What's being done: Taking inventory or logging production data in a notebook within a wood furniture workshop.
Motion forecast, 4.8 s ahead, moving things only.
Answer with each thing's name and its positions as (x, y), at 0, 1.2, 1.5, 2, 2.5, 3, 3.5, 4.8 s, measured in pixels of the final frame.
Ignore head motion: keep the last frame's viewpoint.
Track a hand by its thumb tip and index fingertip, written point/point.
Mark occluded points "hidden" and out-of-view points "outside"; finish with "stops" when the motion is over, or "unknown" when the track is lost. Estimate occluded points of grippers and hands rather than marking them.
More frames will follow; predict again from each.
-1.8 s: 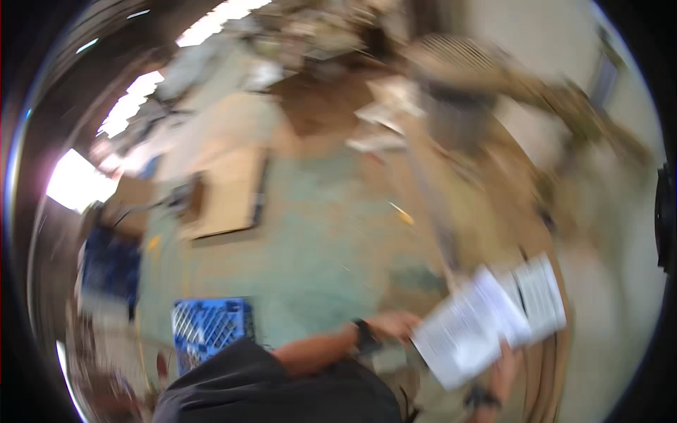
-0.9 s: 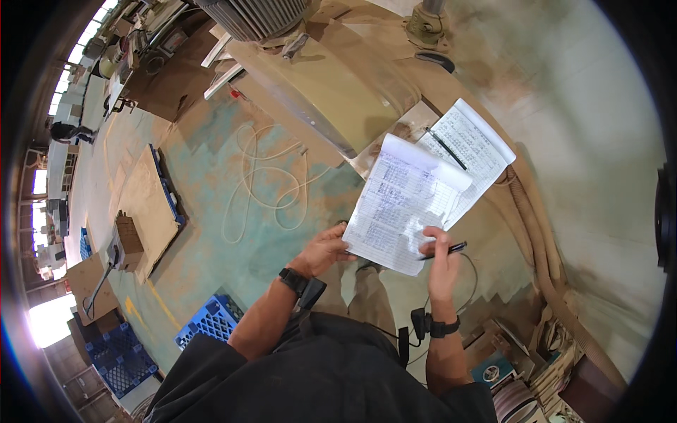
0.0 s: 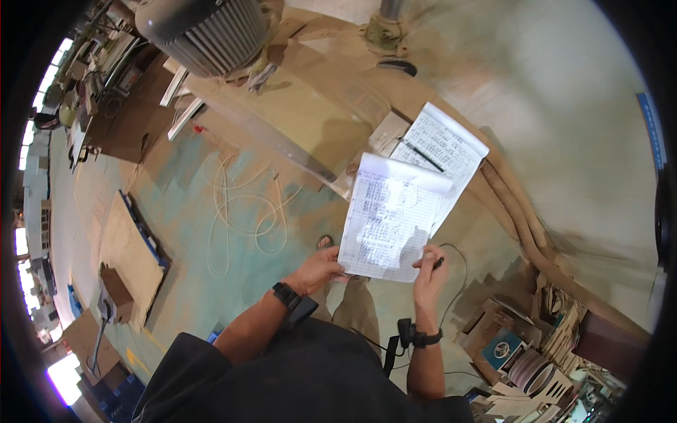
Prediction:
white handwritten notepad: (391, 218) (420, 311) (395, 305) (390, 272) stops
black pen: (438, 263) (474, 319) (439, 309) (432, 281) (430, 272) (418, 298) (368, 293) (364, 292)
left hand: (345, 269)/(357, 256) (359, 323)/(374, 319) (343, 321)/(352, 319) (347, 278)/(355, 279) (355, 274)/(360, 274) (360, 273)/(365, 272) (361, 276)/(366, 275) (363, 280)/(370, 280)
right hand: (420, 255)/(420, 247) (467, 313)/(465, 305) (433, 306)/(431, 299) (424, 273)/(423, 268) (424, 267)/(421, 263) (425, 294)/(421, 287) (365, 285)/(367, 283) (363, 282)/(365, 281)

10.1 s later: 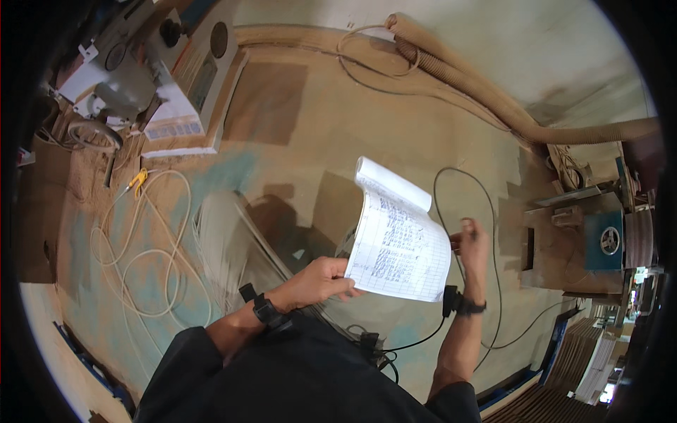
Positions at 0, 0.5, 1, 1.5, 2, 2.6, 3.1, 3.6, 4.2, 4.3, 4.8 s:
white handwritten notepad: (399, 233) (397, 219) (563, 137) outside outside outside (608, 46) (637, 181) (420, 287) (415, 284) (471, 250)
black pen: (455, 239) (467, 213) (623, 163) hidden hidden hidden hidden (655, 254) (480, 308) (470, 306) (528, 283)
left hand: (354, 283)/(368, 278) (349, 284)/(356, 280) (475, 336)/(472, 298) unknown
right hand: (464, 222)/(458, 224) (441, 215)/(438, 200) (617, 152)/(589, 144) unknown

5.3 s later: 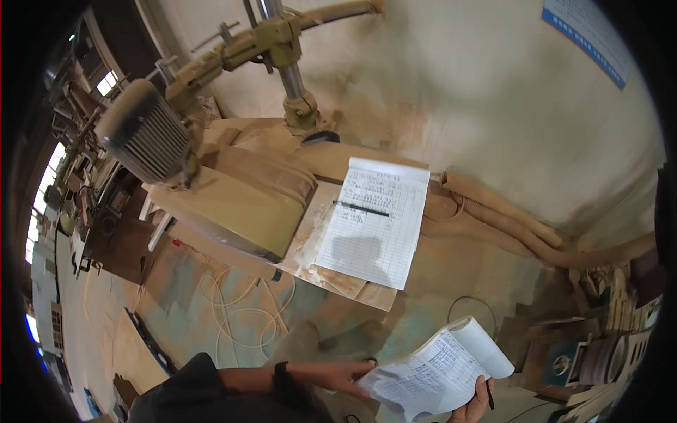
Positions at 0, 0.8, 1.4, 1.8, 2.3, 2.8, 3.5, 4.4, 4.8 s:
white handwritten notepad: (439, 370) (430, 297) (360, 302) (278, 359) (255, 347) (277, 384) (273, 377) (238, 366) (223, 355)
black pen: (489, 394) (509, 310) (430, 307) (362, 297) (382, 305) (418, 330) hidden hidden hidden
left hand: (368, 392)/(379, 377) (357, 299)/(363, 294) (341, 318)/(355, 304) (252, 377)/(255, 360) (220, 371)/(226, 355) (253, 422)/(250, 402) (245, 417)/(245, 398) (204, 386)/(210, 370) (189, 374)/(198, 360)
right hand: (482, 384)/(481, 371) (482, 296)/(478, 282) (375, 256)/(361, 245) (328, 303)/(328, 292) (353, 306)/(349, 305) (369, 342)/(329, 334) unknown

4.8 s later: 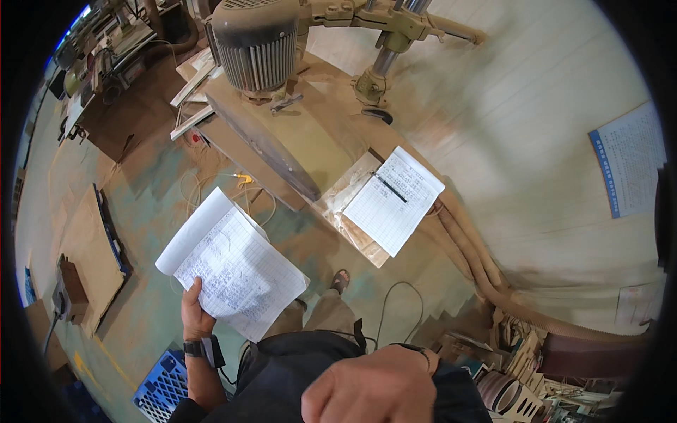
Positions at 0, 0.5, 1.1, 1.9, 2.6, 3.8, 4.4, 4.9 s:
white handwritten notepad: (233, 264) (208, 260) (177, 284) (94, 292) (91, 281) (106, 269) stops
black pen: hidden (285, 349) (206, 262) (77, 222) (74, 235) (118, 268) stops
left hand: (196, 278)/(202, 264) (175, 280)/(181, 265) (162, 304)/(165, 294) (91, 307)/(93, 299) (90, 292)/(94, 289) (119, 282)/(118, 283) stops
right hand: outside (263, 346)/(254, 340) (194, 279)/(188, 274) (73, 230)/(79, 233) (75, 242)/(75, 241) (116, 272)/(118, 272) stops

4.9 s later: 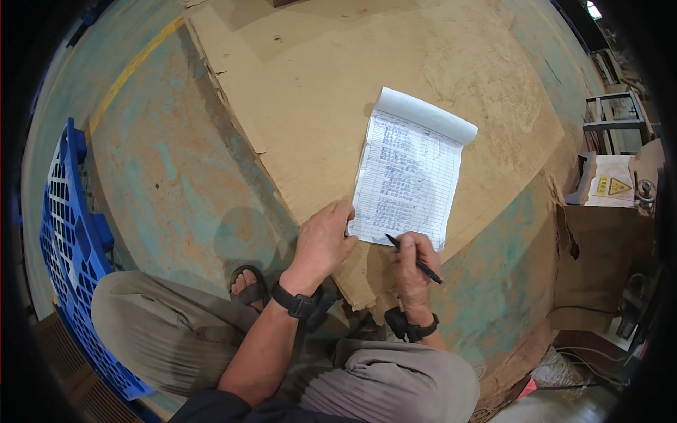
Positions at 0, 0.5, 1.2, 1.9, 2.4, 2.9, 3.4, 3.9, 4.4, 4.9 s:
black pen: (415, 259) (399, 259) (395, 260) (397, 260) stops
right hand: (406, 237)/(399, 241) (387, 237)/(387, 239) (384, 237)/(385, 238) (385, 236)/(386, 238) (389, 238)/(388, 239) stops

